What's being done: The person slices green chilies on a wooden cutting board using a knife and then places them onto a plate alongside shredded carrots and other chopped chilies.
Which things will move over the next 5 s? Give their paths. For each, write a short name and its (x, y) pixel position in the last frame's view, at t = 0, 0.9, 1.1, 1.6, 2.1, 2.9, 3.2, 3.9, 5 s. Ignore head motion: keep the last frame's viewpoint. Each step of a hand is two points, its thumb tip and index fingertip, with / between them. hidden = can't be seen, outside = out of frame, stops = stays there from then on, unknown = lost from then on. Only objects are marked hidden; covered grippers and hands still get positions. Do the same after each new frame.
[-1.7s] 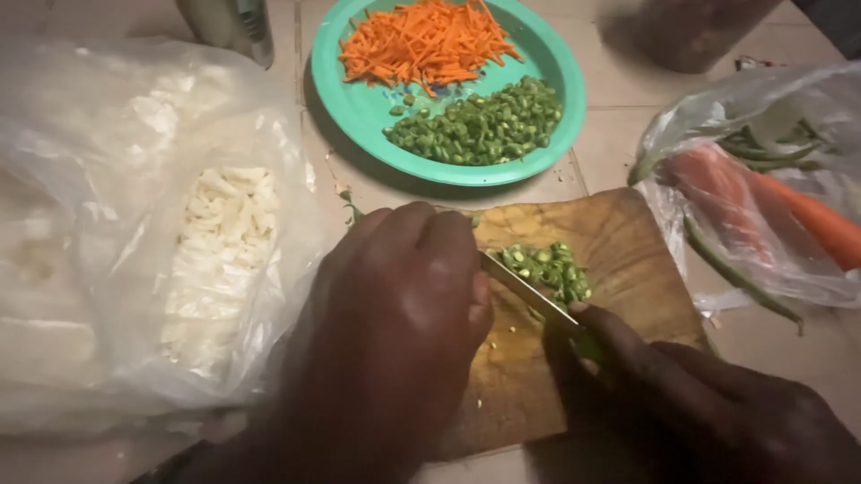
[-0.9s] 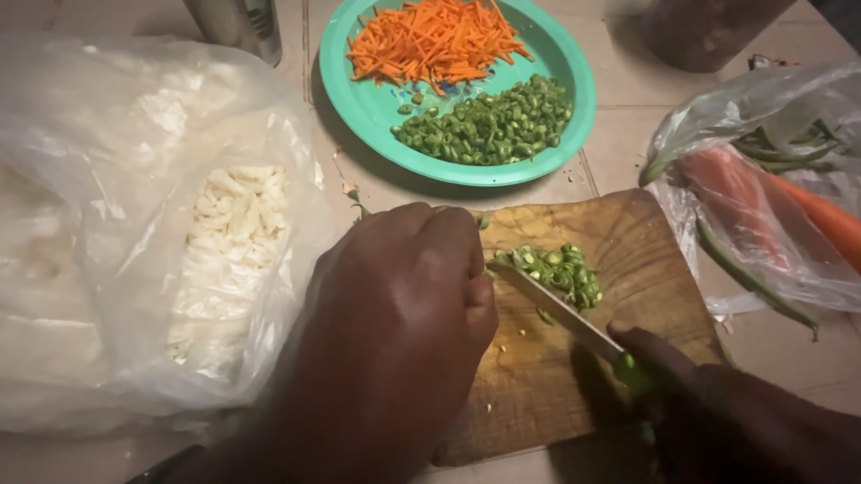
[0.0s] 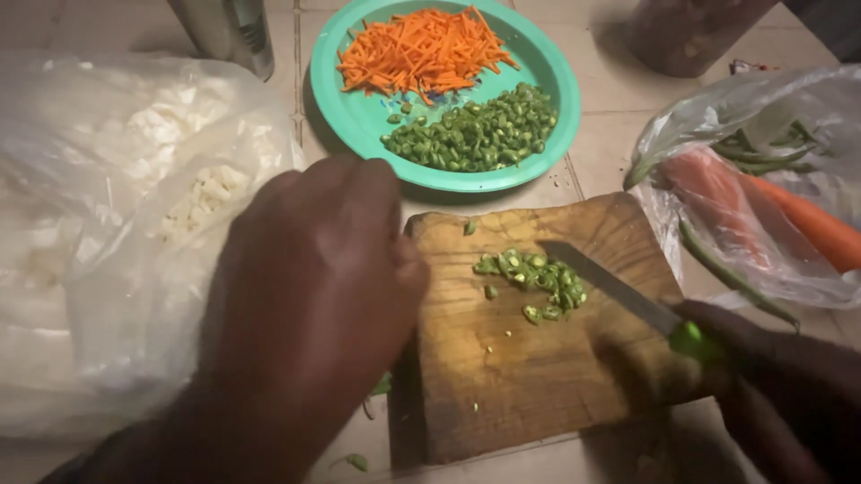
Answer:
knife with green handle: (640, 304) (657, 231) (648, 235) (654, 239) (698, 207) (691, 204) (689, 208) (728, 193) (838, 191)
long green chili: (733, 278) (733, 278) (733, 278) (733, 278) (733, 278) (733, 278) (733, 278) (733, 278) (824, 309)
small pile of sliced green chili: (541, 280) (541, 280) (541, 280) (541, 280) (541, 280) (588, 287) stops
left hand: (394, 250)/(374, 235) (480, 289)/(494, 254) (480, 283)/(484, 266) (473, 275)/(489, 238) (498, 293)/(487, 281) (574, 311)/(558, 288) (507, 254)/(521, 223) (522, 252)/(538, 230) (461, 182)/(491, 139)
right hand: (674, 346)/(670, 265) (717, 300)/(688, 243) (706, 301)/(684, 245) (712, 301)/(688, 248) (748, 266)/(729, 227) (744, 264)/(720, 227) (752, 271)/(729, 230) (807, 236)/(770, 216) (813, 265)/(796, 214)

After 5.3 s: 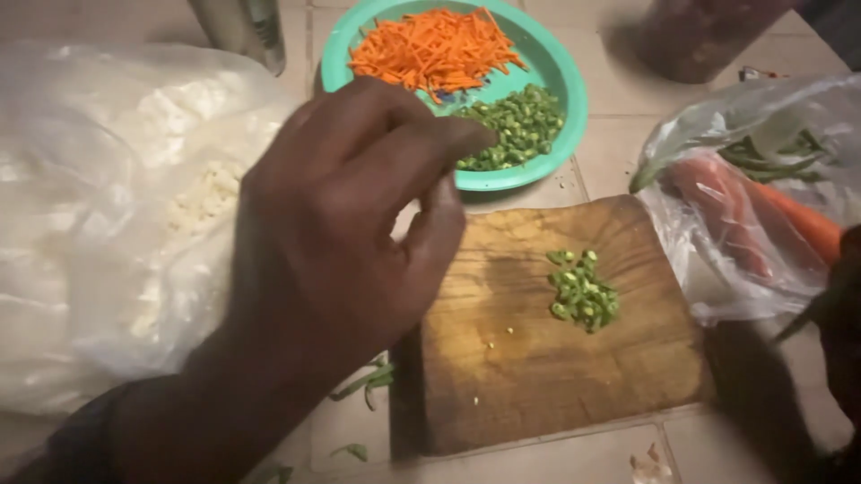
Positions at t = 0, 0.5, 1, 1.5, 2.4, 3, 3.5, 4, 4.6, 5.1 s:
knife with green handle: (728, 206) (640, 220) (573, 318) (544, 313) (636, 332) (668, 319) (662, 320) (647, 324) (600, 332) (585, 325)
long green chili: (796, 323) (501, 274) (440, 276) (446, 277) (420, 248) hidden hidden hidden hidden hidden
left hand: (445, 183)/(473, 132) (476, 329)/(492, 262) (398, 292)/(383, 301) (435, 296)/(417, 288) (418, 283)/(468, 253) (428, 304)/(463, 279) (359, 278)/(376, 236) (411, 309)/(457, 208) (438, 301)/(436, 295) (446, 303)/(432, 300)
right hand: (774, 263)/(749, 236) (606, 307)/(571, 291) (634, 404)/(616, 331) (624, 417)/(592, 318) (696, 411)/(692, 318) (730, 377)/(701, 327) (731, 380)/(705, 330) (708, 384)/(691, 333) (677, 375)/(625, 343) (623, 335)/(613, 388)

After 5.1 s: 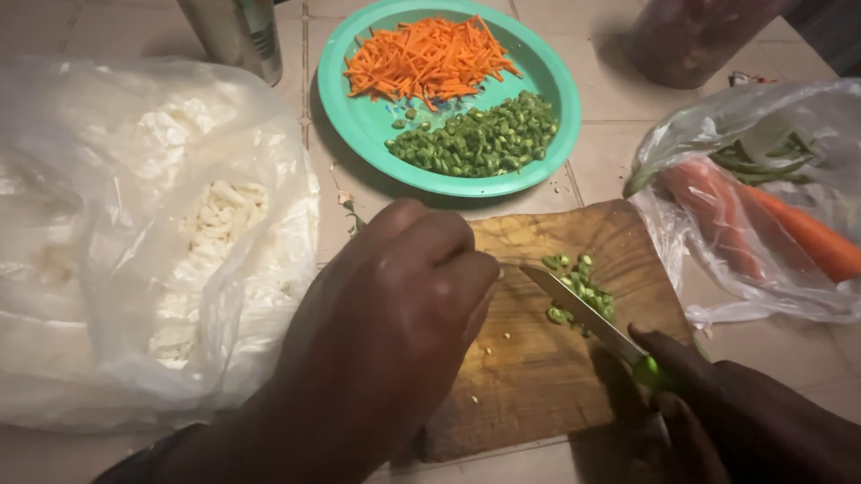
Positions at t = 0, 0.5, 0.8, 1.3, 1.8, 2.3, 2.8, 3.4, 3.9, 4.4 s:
knife with green handle: (607, 332) (589, 337) (568, 318) (613, 346) (606, 338) (650, 342) (592, 323) (592, 325) (569, 307) (608, 342)
left hand: (484, 301)/(471, 298) (457, 313)/(467, 306) (457, 321)/(465, 309) (452, 316)/(450, 310) (453, 311)/(460, 309) (450, 306)/(457, 307) (456, 308)/(468, 304) (454, 315)/(461, 310) (460, 313)/(471, 305) (479, 307)/(465, 311)
right hand: (646, 343)/(633, 396) (665, 422)/(651, 354) (653, 427)/(621, 333) (672, 442)/(645, 334) (665, 434)/(641, 330) (674, 428)/(648, 330) (658, 414)/(634, 326) (658, 416)/(633, 323) (648, 416)/(610, 306) (679, 420)/(666, 336)

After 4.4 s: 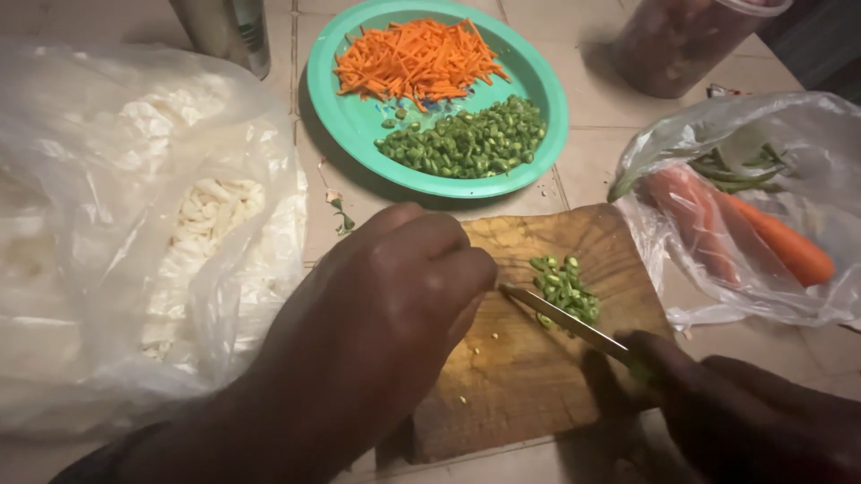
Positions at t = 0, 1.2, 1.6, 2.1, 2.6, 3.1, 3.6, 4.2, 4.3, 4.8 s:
knife with green handle: (595, 339) (613, 342) (599, 360) (591, 337) (578, 325) (546, 299) (571, 322) (604, 343) (629, 342) (582, 336)
left hand: (473, 302)/(459, 306) (461, 316)/(494, 291) (465, 300)/(467, 298) (476, 312)/(475, 297) (473, 318)/(463, 310) (468, 317)/(467, 308) (470, 314)/(457, 314) (450, 312)/(457, 310) (463, 315)/(457, 316) (472, 317)/(459, 317)
right hand: (662, 415)/(650, 333) (667, 412)/(646, 334) (661, 417)/(639, 341) (658, 408)/(634, 334) (650, 402)/(621, 331) (623, 420)/(600, 299) (628, 408)/(614, 317) (667, 426)/(648, 340) (670, 420)/(652, 340) (645, 409)/(626, 349)

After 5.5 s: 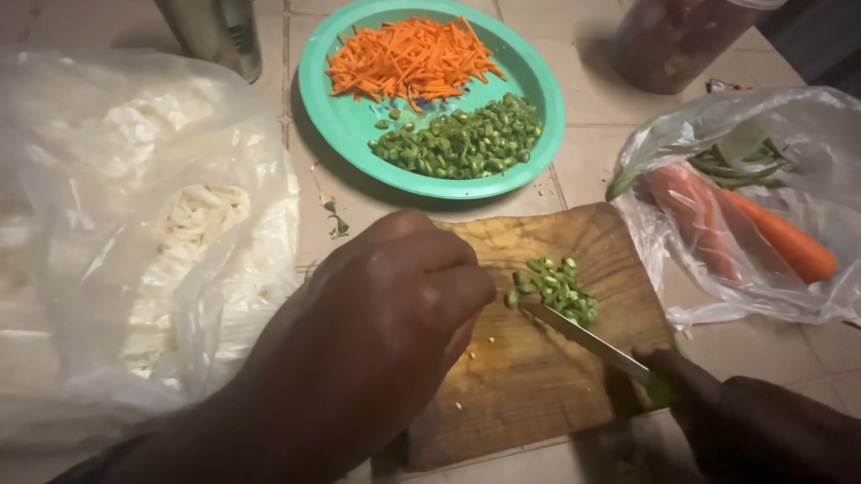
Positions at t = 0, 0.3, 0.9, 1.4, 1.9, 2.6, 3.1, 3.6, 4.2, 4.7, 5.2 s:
knife with green handle: (613, 356) (619, 351) (565, 331) (595, 345) (611, 362) (659, 371) (606, 362) (616, 363) (607, 360) (580, 341) (545, 318)
left hand: (469, 325)/(464, 319) (465, 320)/(457, 321) (449, 322)/(460, 314) (448, 325)/(440, 321) (471, 321)/(470, 298) (458, 332)/(493, 307) (461, 338)/(502, 312) (440, 357)/(496, 317) (467, 328)/(465, 300) (473, 317)/(455, 312) (469, 317)/(455, 308)
right hand: (671, 434)/(661, 338) (666, 431)/(656, 335) (637, 449)/(611, 333) (667, 440)/(656, 335) (674, 433)/(665, 348) (688, 421)/(677, 350) (675, 419)/(661, 360) (697, 419)/(677, 374) (655, 387)/(636, 399) (646, 389)/(626, 354) (614, 412)/(593, 325)

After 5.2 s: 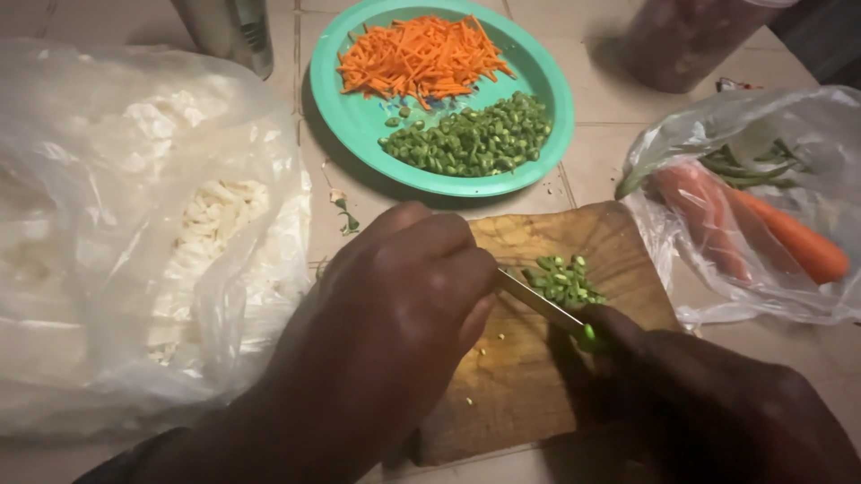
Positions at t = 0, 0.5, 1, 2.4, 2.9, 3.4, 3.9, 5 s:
knife with green handle: (560, 317) (638, 352) (600, 344) (594, 344) (579, 330) (611, 345) (566, 328) (635, 330)
left hand: (490, 314)/(476, 305) (491, 311)/(472, 313) (492, 323)/(487, 304) (469, 332)/(474, 318) (464, 338)/(476, 322) (463, 330)/(471, 320) (467, 334)/(476, 320) (484, 331)/(488, 316)
right hand: (630, 414)/(608, 326) (686, 387)/(667, 380) (668, 380)/(646, 350) (648, 406)/(632, 334) (635, 405)/(617, 323) (668, 411)/(652, 338) (630, 423)/(601, 336) (666, 391)/(651, 336)

